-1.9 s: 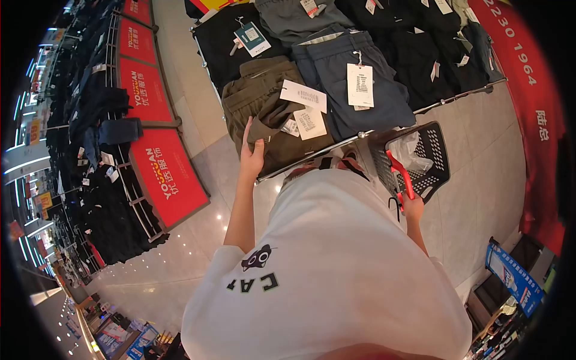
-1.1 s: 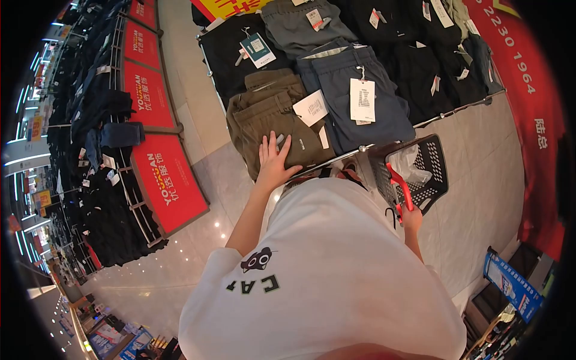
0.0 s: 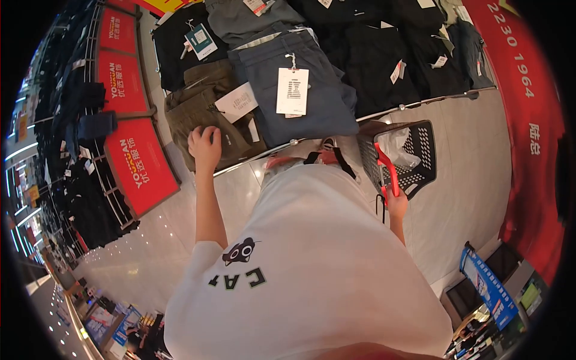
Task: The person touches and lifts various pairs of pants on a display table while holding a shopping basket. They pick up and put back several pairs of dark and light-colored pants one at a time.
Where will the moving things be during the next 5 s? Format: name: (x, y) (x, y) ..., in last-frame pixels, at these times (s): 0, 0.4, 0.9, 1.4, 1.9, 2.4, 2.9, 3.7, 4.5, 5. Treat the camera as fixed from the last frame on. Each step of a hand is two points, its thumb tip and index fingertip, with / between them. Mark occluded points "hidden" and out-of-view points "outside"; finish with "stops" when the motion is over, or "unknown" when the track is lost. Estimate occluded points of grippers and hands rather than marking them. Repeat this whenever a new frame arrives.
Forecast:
black shopping basket with red handle: (399, 159) (409, 151) stops
gray folded pants: (252, 14) (252, 14) (252, 14) (252, 14) (252, 14) (252, 14) (252, 14) (240, 7) (239, 12) (247, 11)
left hand: (220, 132)/(217, 128) (264, 116)/(254, 111) (284, 118)/(280, 117) (277, 117)/(276, 114) (274, 116)/(275, 116) (271, 115)/(267, 121) (199, 87)/(209, 89) (200, 87)/(199, 88) (200, 91)/(199, 90) (204, 89)/(203, 89)
right hand: (389, 186)/(392, 189) (404, 141)/(410, 136) (330, 104)/(341, 90) (336, 105)/(340, 102) (336, 104)/(341, 102) (322, 78)/(326, 75) (319, 76)/(321, 77) (250, 30)/(242, 8) (251, 28)/(244, 20) (346, 67)/(341, 69)

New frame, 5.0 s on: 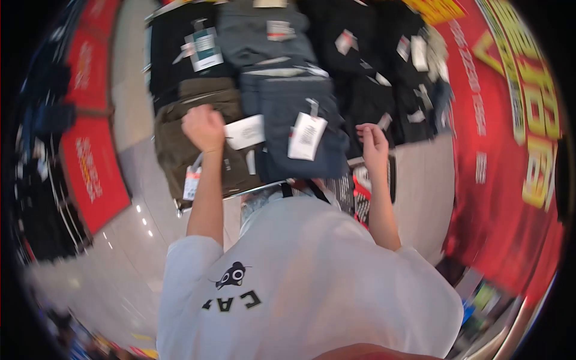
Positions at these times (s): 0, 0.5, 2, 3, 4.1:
black shopping basket with red handle: (362, 191) (380, 195) (412, 181) (421, 167) (446, 161)
left hand: (213, 111)/(211, 110) (250, 143)/(250, 134) (374, 140)/(372, 137) (359, 125)/(344, 123) (366, 135)/(348, 137)
right hand: (366, 127)/(360, 127) (371, 208)/(383, 206) (410, 195)/(409, 195) (423, 185)/(422, 188) (386, 103)/(383, 102)

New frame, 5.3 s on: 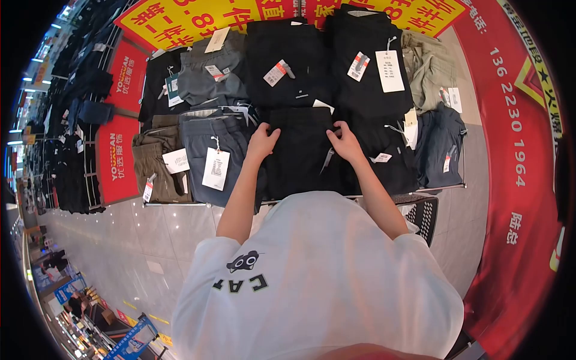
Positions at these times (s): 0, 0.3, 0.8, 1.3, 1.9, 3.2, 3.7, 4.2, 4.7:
black shopping basket with red handle: (419, 219) (419, 219) (408, 229) (409, 231) (439, 234) (443, 229) (445, 229) (459, 226) (475, 216)
left hand: (278, 130)/(270, 128) (270, 106)/(257, 96) (267, 76)/(261, 81) (300, 140)/(299, 135) (356, 182)/(343, 178) (362, 186)/(351, 184) (363, 185)/(349, 176) (360, 184)/(348, 188) (395, 203)/(388, 198)
right hand: (328, 132)/(336, 126) (353, 150)/(357, 146) (403, 238)/(401, 235) (405, 249)/(413, 249) (432, 241)/(431, 243) (443, 237)/(442, 240) (442, 238)/(441, 242) (453, 241)/(452, 241) (466, 239)/(466, 240)

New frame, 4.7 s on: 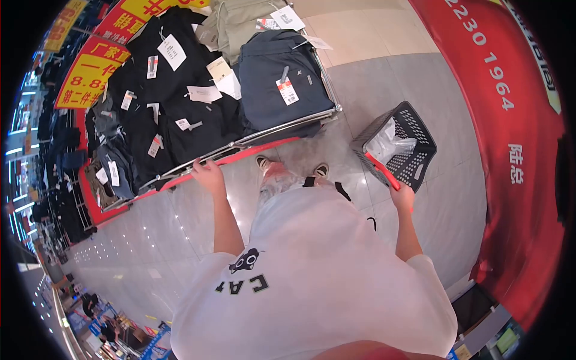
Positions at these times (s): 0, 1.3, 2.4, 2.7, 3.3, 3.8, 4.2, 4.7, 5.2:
black shopping basket with red handle: (396, 148) (393, 144) (393, 144) (393, 144) (393, 144) (393, 144) (393, 144) (393, 144) (408, 137)
right hand: (392, 186)/(395, 187) (325, 144)/(331, 143) (326, 148)/(327, 152) (332, 151)/(335, 154) (340, 163)/(343, 163) (343, 108)/(342, 116) (309, 90)/(322, 78) (296, 84)/(308, 76) (402, 165)/(408, 167)

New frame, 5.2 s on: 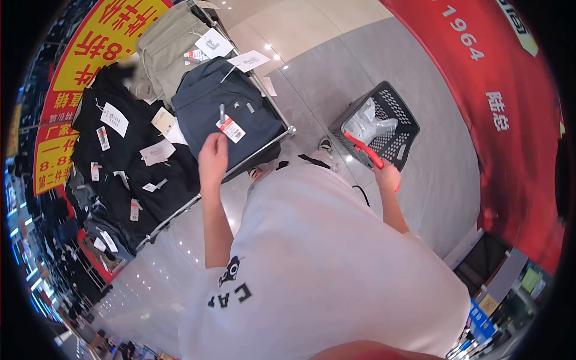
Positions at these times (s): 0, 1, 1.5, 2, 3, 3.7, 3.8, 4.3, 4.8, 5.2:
black shopping basket with red handle: (376, 128) (358, 56) (321, 17) outside outside stops
left hand: (223, 137)/(224, 138) (333, 90)/(328, 94) (297, 50)/(296, 56) (283, 19)/(286, 26) (184, 115)/(191, 111) (216, 141)/(222, 142) (215, 140)/(221, 140) stops
right hand: (375, 163)/(382, 163) (388, 97)/(392, 95) (361, 43)/(364, 40) (334, 10)/(335, 8) outside (175, 37)/(174, 30) (171, 34)/(171, 29) (170, 39)/(165, 34) (170, 34)/(163, 28) (181, 7)/(176, 3)

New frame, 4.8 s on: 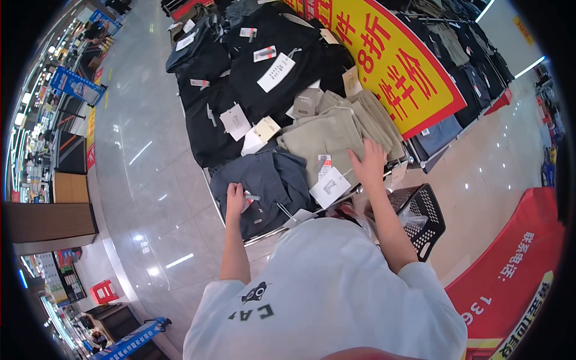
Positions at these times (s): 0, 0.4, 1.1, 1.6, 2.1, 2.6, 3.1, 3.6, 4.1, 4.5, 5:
black shopping basket with red handle: (414, 220) (414, 220) (428, 225) (459, 218) (474, 198) (486, 173) (495, 160) (488, 148) (500, 125) stops
khaki folded pants: (326, 146) (343, 152) stops
light blue-gray folded pants: (437, 133) (437, 133) (437, 133) (437, 133) (437, 133) (437, 133) (436, 114) (426, 113) (424, 113) (430, 109) (432, 110)
left hand: (240, 183)/(242, 189) (240, 183)/(242, 187) (322, 146)/(311, 134) (350, 143)/(333, 131) (430, 176)/(418, 181) (443, 135)/(433, 128) (435, 151)/(428, 143) (426, 145)/(421, 146) (427, 142)/(413, 146) (428, 140)/(419, 137) (424, 144)/(413, 144)
right hand: (350, 152)/(363, 141) (383, 167)/(393, 159) (420, 242)/(415, 248) (444, 220)/(440, 226) (460, 203)/(457, 209) (476, 180)/(473, 187) (483, 166)/(481, 172) (485, 157)/(484, 162) (487, 122)/(487, 121) (448, 121)/(446, 113) (457, 119)/(454, 112)

